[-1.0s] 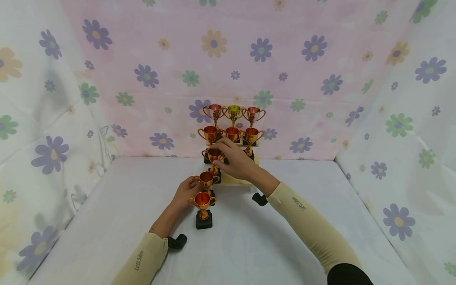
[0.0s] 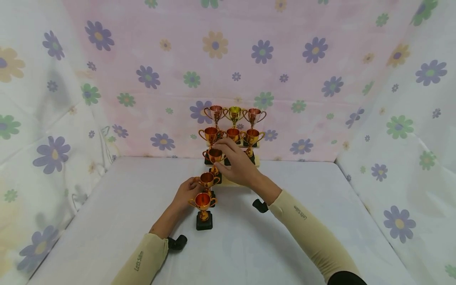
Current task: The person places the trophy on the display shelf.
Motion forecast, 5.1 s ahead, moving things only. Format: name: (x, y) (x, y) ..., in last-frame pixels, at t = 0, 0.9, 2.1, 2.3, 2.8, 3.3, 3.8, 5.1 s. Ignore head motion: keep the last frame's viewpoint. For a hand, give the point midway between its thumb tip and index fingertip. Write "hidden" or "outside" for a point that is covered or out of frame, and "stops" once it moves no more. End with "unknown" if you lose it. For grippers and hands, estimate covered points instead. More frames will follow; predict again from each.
small orange-gold trophy with black base: (207, 189) (207, 189) (210, 190) (213, 190) (222, 191) (231, 185) (232, 178) (234, 168)
right hand: (209, 155) (203, 181) (203, 182) (207, 182) (216, 181) (226, 174) (229, 167) (229, 156)

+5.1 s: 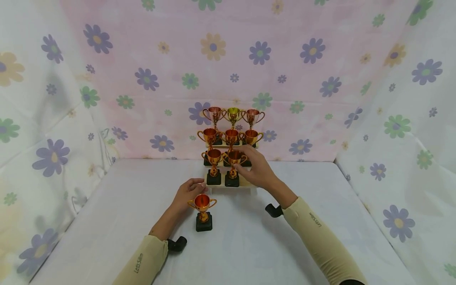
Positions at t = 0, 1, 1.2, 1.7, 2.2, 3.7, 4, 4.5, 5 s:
small orange-gold trophy with black base: (203, 213) (203, 213) (203, 213) (203, 213) (203, 213) (233, 187) (237, 181) (244, 176) (248, 172)
right hand: (228, 156) (229, 157) (226, 163) (208, 187) (193, 206) (226, 176) (232, 170) (240, 165) (245, 162)

